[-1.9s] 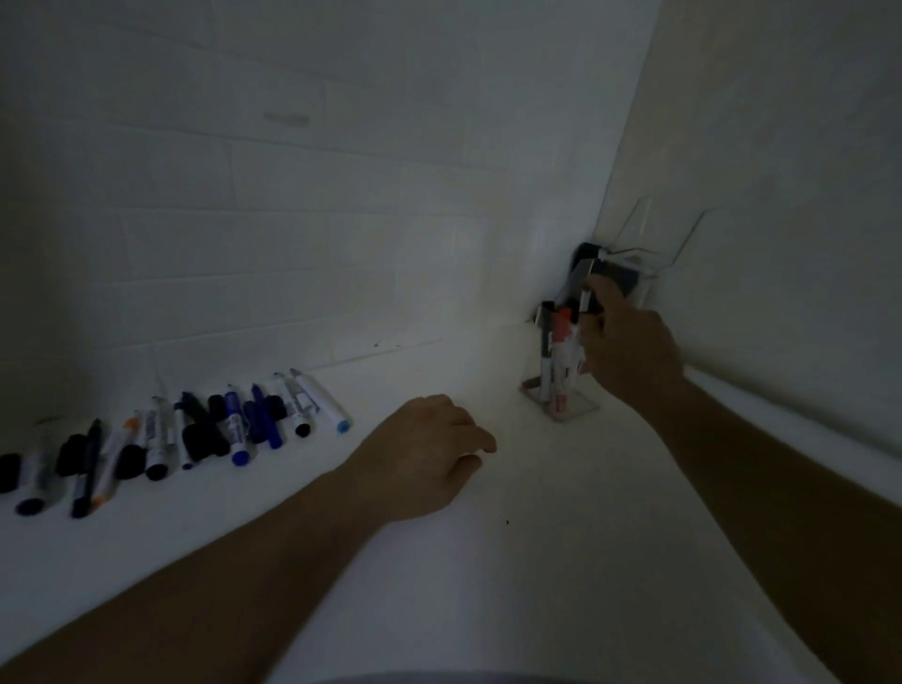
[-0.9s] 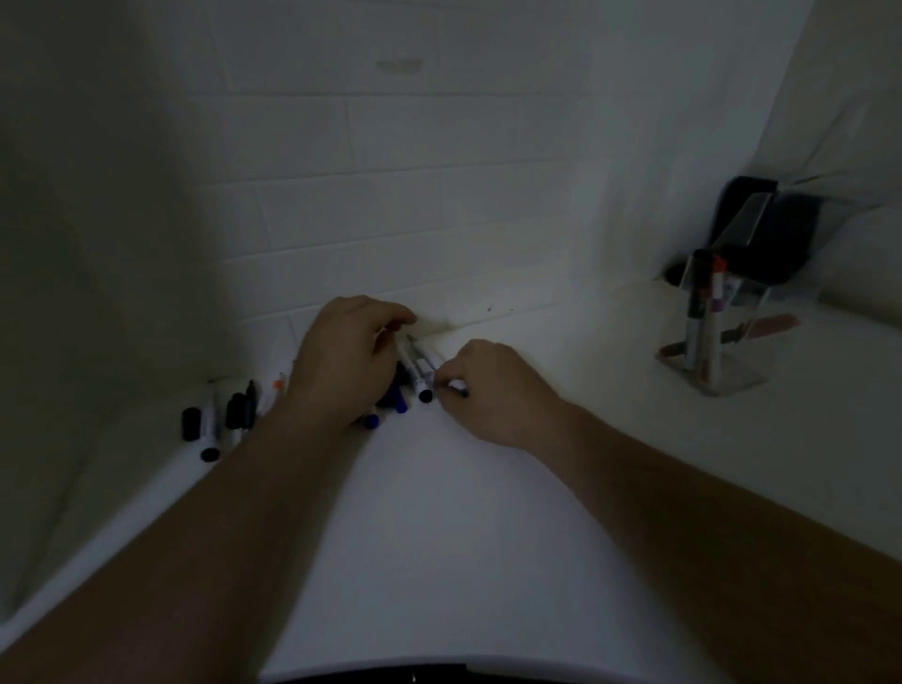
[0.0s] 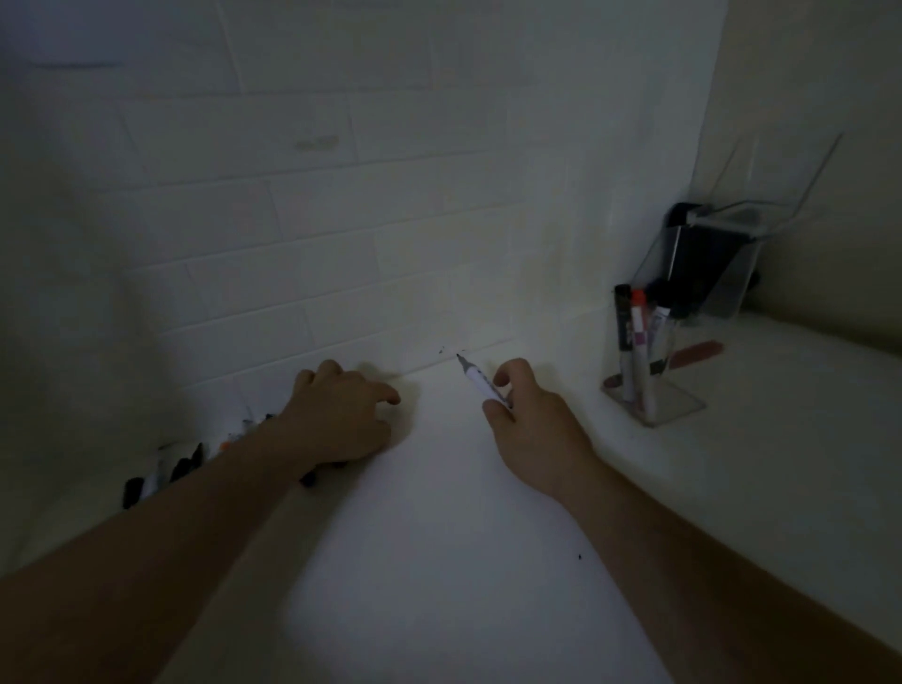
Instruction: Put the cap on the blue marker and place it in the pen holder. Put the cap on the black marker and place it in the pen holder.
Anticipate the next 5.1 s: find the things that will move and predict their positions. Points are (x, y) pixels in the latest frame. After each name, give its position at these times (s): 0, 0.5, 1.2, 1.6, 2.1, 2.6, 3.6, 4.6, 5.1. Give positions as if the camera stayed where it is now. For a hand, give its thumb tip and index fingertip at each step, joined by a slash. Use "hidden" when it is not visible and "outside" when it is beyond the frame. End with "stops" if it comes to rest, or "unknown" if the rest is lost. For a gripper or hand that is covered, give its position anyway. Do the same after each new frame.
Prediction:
white marker with light blue end: (486, 386) (486, 390) (493, 392) (486, 406) (484, 411) (485, 410) (652, 289) (651, 349) (651, 349)
white marker cap: hidden hidden (415, 385) (439, 405) (443, 412) (442, 409) hidden hidden hidden
left hand: (386, 421)/(399, 392) (396, 401)/(408, 377) (421, 384)/(425, 376) (440, 407)/(447, 391) (441, 411)/(448, 397) (441, 413)/(450, 401) (495, 449)/(500, 442) (323, 362)/(360, 343) (254, 380)/(307, 353)
right hand: (488, 396)/(497, 387) (488, 397)/(493, 375) (483, 387)/(487, 383) (471, 403)/(473, 396) (478, 406)/(492, 420) (475, 408)/(475, 404) (647, 275)/(645, 223) (504, 410)/(482, 357) (362, 425)/(367, 433)

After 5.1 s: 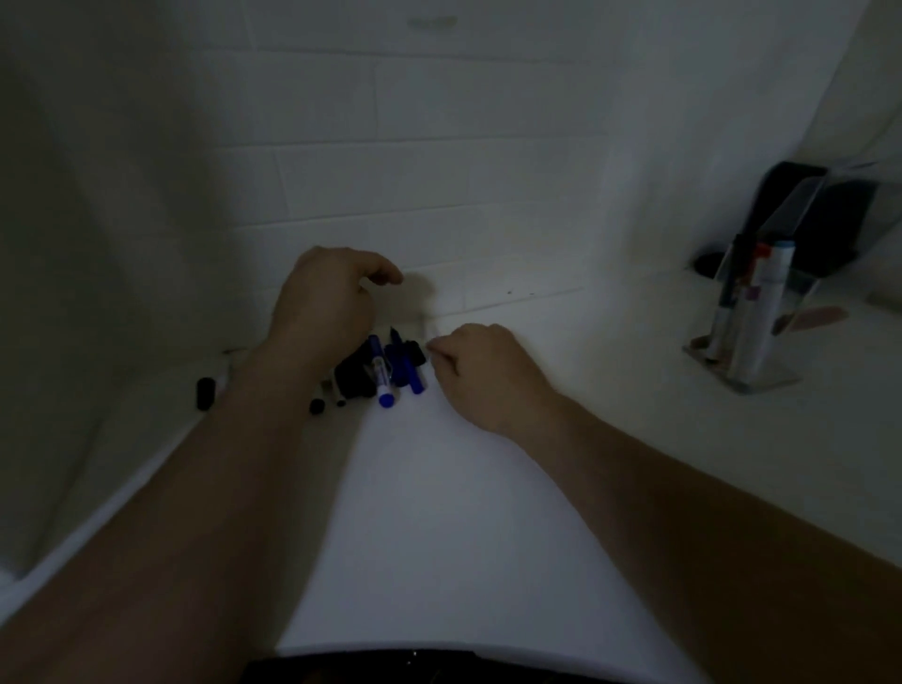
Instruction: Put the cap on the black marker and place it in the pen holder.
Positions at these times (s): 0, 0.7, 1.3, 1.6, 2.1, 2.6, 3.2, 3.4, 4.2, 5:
white marker with black tip: (434, 348) (580, 329) (587, 329) (585, 335) (571, 349) (571, 351) (577, 368) (580, 368) (841, 172) (782, 328)
black marker cap: (413, 353) (428, 326) (442, 302) (495, 334) (509, 338) (536, 347) (534, 376) (537, 373) (865, 102) (813, 221)
left hand: (335, 292)/(389, 271) (430, 345)/(442, 328) (464, 303)/(463, 293) (520, 349)/(511, 336) (533, 354)/(529, 335) (534, 346)/(547, 333) (522, 388)/(541, 375) (524, 385)/(543, 372) (608, 423)/(613, 402) (579, 403)/(589, 400)
right hand: (441, 354)/(441, 364) (586, 343)/(577, 317) (592, 347)/(578, 339) (579, 328)/(562, 331) (563, 339)/(551, 346) (559, 345)/(552, 340) (564, 359)/(561, 361) (568, 367)/(561, 360) (836, 142)/(847, 134) (850, 267)/(806, 229)

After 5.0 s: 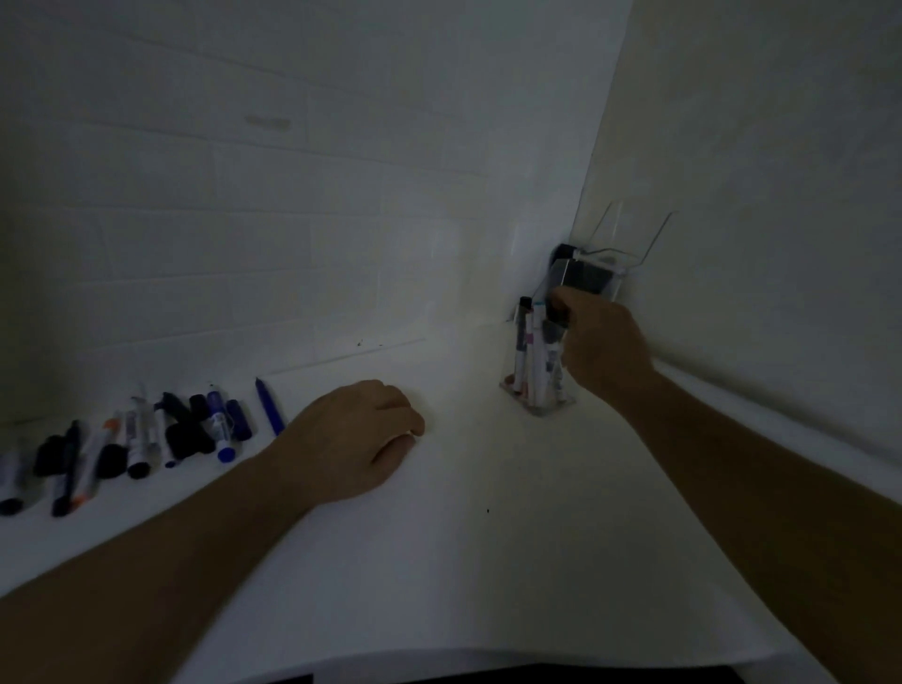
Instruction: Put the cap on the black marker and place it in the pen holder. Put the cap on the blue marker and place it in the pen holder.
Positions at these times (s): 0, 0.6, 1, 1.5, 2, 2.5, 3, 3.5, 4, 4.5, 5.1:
black marker cap: (556, 290) (552, 333) (552, 333) (552, 333) (552, 333) (552, 333) (552, 333) (552, 333) hidden hidden hidden
solid blue slim marker: (269, 406) (269, 406) (320, 371) (372, 379) (388, 383) (389, 382) (390, 383) (411, 344) (580, 295) (548, 366) (547, 367)
blue marker cap: (238, 419) (238, 419) (238, 419) (246, 409) (333, 372) (338, 375) (353, 380) (394, 331) (586, 257) hidden hidden
left hand: (406, 436)/(417, 432) (184, 348)/(223, 335) (203, 381)/(237, 370) (272, 427)/(273, 398) (335, 379)/(339, 374) (344, 383)/(352, 378) (355, 378)/(360, 384) (382, 393)/(377, 349) (404, 435)/(425, 407) (403, 437)/(422, 413) (182, 356)/(227, 353)
right hand: (579, 321)/(555, 295) (279, 406)/(263, 383) (345, 396)/(334, 379) (393, 398)/(373, 377) (384, 381)/(379, 380) (386, 381)/(377, 375) (375, 383)/(373, 376) (416, 351)/(409, 348) (577, 286)/(592, 234) (584, 328)/(556, 318) (354, 391)/(337, 371)

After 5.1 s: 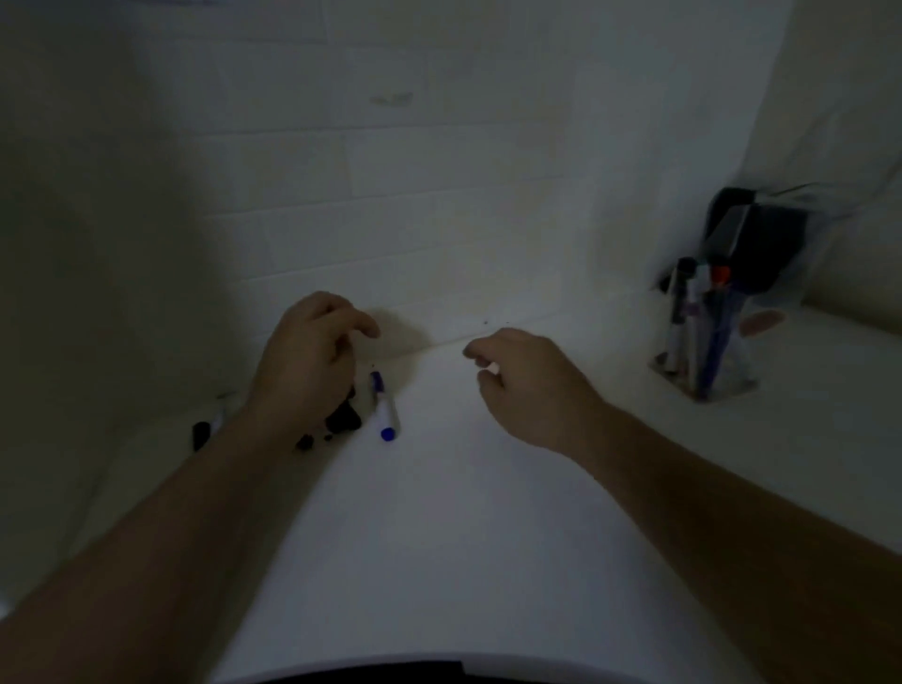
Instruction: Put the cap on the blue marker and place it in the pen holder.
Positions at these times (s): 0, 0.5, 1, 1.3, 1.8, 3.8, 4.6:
blue and white marker: (383, 405) (437, 387) (490, 370) (515, 360) (517, 359) hidden (538, 342)
dark marker cap: (348, 384) (348, 384) (356, 380) (402, 337) (433, 340) hidden (483, 329)
left hand: (332, 340)/(369, 336) (305, 355)/(340, 344) (368, 378)/(363, 370) (409, 340)/(420, 327) (439, 352)/(447, 329) unknown
right hand: (488, 372)/(469, 351) (420, 394)/(422, 390) (496, 380)/(500, 372) (510, 362)/(510, 352) (511, 362)/(514, 369) unknown

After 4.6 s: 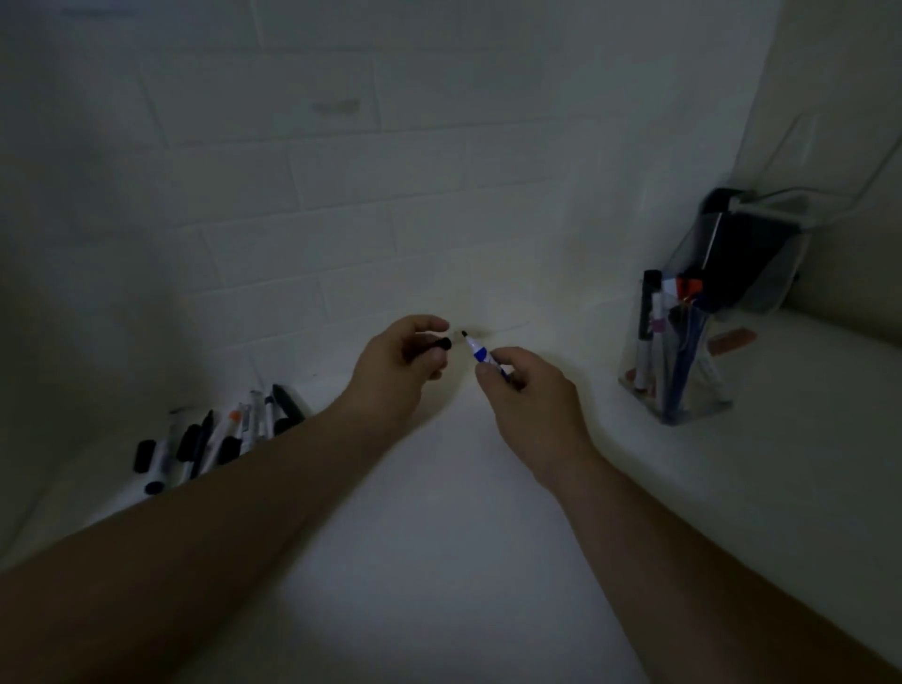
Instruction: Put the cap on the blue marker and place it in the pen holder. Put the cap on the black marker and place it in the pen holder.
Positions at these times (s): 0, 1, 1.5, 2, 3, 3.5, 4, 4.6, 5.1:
blue and white marker: (488, 360) (471, 393) (474, 394) (657, 206) hidden hidden hidden hidden hidden
dark marker cap: (437, 344) (425, 380) (430, 382) (691, 124) hidden hidden hidden hidden hidden
solid black marker: (287, 405) (287, 405) (287, 405) (287, 405) (285, 411) (284, 413) (329, 398) (451, 373) (408, 394)
slim black marker cap: (284, 432) (284, 432) (284, 432) (284, 432) (284, 432) (284, 432) (284, 432) (295, 380) (327, 383)
left hand: (433, 355)/(445, 334) (428, 388)/(443, 367) (431, 388)/(450, 379) (480, 421)/(493, 387) (398, 371)/(422, 371) (219, 369)/(258, 348) (243, 380)/(277, 371) (297, 379)/(318, 376) (351, 397)/(345, 384)
right hand: (485, 363)/(481, 366) (459, 389)/(468, 398) (457, 391)/(465, 407) (663, 164)/(674, 160) (600, 310)/(575, 283) (302, 418)/(281, 427) (344, 412)/(339, 406) (445, 379)/(443, 356) (404, 396)/(394, 380)

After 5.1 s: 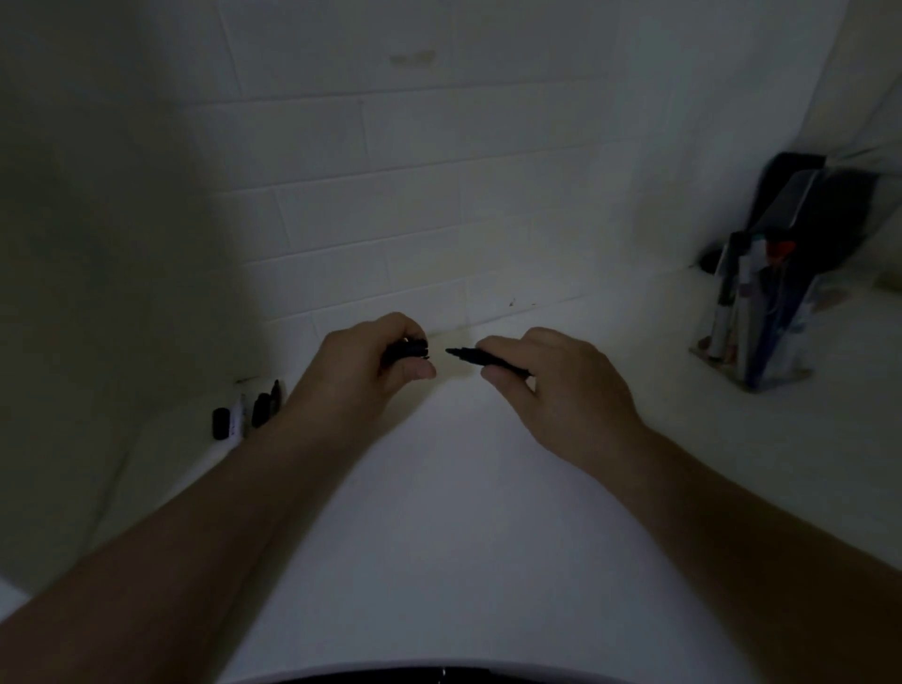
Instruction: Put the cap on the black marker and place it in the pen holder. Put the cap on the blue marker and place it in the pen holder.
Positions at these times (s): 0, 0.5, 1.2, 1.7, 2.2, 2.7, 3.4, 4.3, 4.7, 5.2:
solid black marker: (488, 361) (492, 366) (501, 385) (739, 213) (799, 259) hidden hidden hidden hidden hidden
slim black marker cap: (406, 350) (449, 357) (456, 380) (764, 147) hidden hidden hidden hidden hidden hidden
thin white marker with blue band: (353, 394) (353, 394) (353, 394) (353, 394) (353, 394) (353, 394) (353, 383) (482, 353) (485, 355) (477, 369)
small white pen cap: hidden hidden hidden (337, 396) (337, 396) (337, 396) hidden hidden (400, 339) (426, 361)
left hand: (432, 363)/(427, 350) (456, 363)/(468, 346) (458, 389)/(461, 375) (602, 410)/(602, 400) (679, 419)/(699, 411) (647, 380)/(677, 367) (319, 354)/(339, 351) (392, 379)/(386, 376) (407, 340)/(412, 335) (432, 364)/(437, 357)
right hand: (491, 362)/(476, 346) (484, 370)/(475, 358) (491, 382)/(487, 381) (739, 176)/(742, 167) (816, 249)/(814, 239) (777, 304)/(800, 227) (359, 398)/(352, 397) (500, 374)/(484, 353) (477, 351)/(473, 359) (466, 367)/(460, 364)

